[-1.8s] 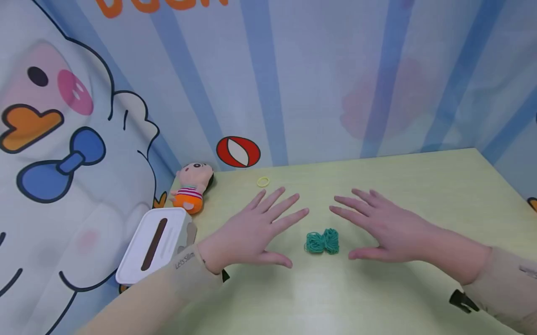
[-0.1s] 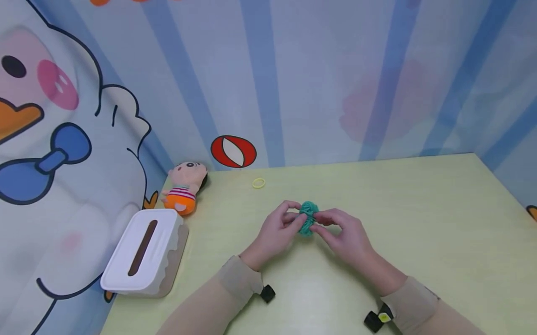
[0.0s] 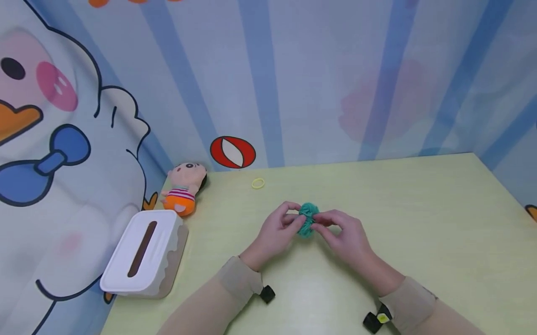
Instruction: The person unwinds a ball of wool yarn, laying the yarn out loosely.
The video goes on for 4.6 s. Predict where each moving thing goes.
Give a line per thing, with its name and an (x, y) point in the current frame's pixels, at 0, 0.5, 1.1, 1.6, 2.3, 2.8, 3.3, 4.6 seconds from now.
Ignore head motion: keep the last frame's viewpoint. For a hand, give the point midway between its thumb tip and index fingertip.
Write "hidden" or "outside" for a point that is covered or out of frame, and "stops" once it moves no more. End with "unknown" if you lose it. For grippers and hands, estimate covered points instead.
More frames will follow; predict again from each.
green ball of wool yarn: (308, 220) (305, 219) (301, 220) (295, 222) (293, 225) (290, 224) (286, 226) (285, 224)
right hand: (309, 219) (313, 220) (317, 220) (320, 220) (333, 218) (343, 214) (349, 211) (374, 205)

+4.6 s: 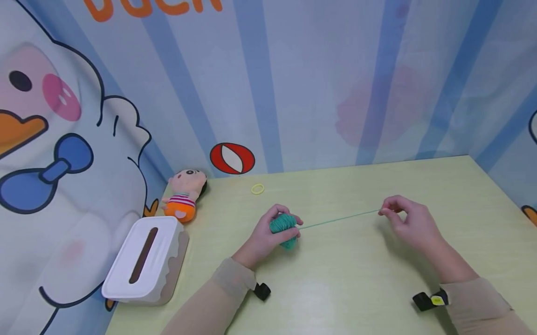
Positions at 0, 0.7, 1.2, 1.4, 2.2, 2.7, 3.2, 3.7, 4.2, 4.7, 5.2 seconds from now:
right hand: (373, 207) (387, 208) (391, 207) (393, 209) (393, 219) (324, 215) (297, 217) (307, 223) (319, 219) (332, 215) (343, 209)

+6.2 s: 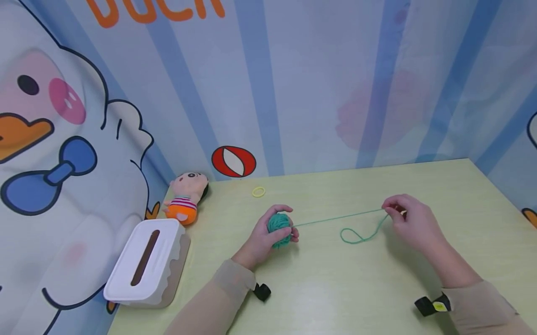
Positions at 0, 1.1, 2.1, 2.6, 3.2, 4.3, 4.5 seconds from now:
right hand: (374, 206) (375, 211) (297, 219) (323, 206) (356, 201) (379, 216) (376, 211)

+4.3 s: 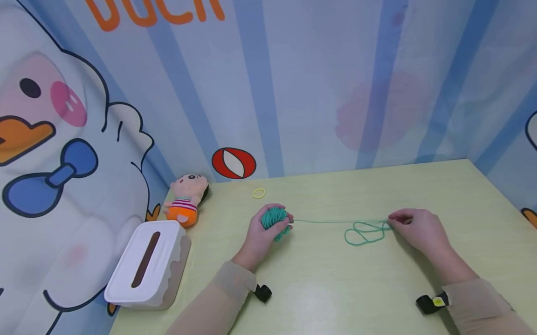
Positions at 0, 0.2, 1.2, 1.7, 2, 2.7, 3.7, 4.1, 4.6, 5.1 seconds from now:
right hand: (379, 216) (376, 211) (299, 220) (327, 210) (338, 209) (365, 205) (382, 215) (321, 207) (295, 221) (317, 209)

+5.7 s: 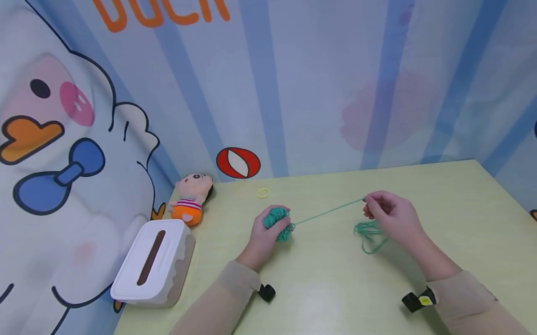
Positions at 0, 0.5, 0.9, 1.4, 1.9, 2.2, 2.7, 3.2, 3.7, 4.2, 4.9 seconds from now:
right hand: (357, 199) (382, 202) (389, 208) (384, 215) (314, 210) (296, 218) (324, 207) (352, 202) (372, 199) (387, 206) (353, 208)

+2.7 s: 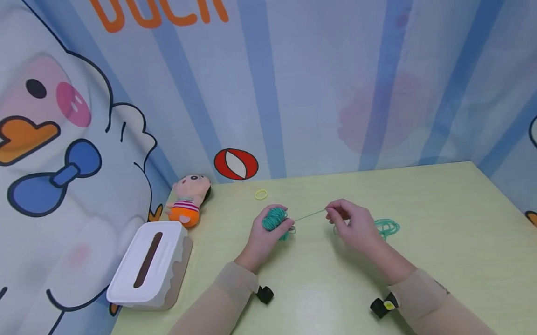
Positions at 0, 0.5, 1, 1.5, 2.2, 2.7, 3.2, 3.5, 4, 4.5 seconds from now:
right hand: (322, 208) (349, 203) (370, 200) (385, 207) (351, 209) (292, 225) (313, 221) (331, 212) (362, 205) (383, 207)

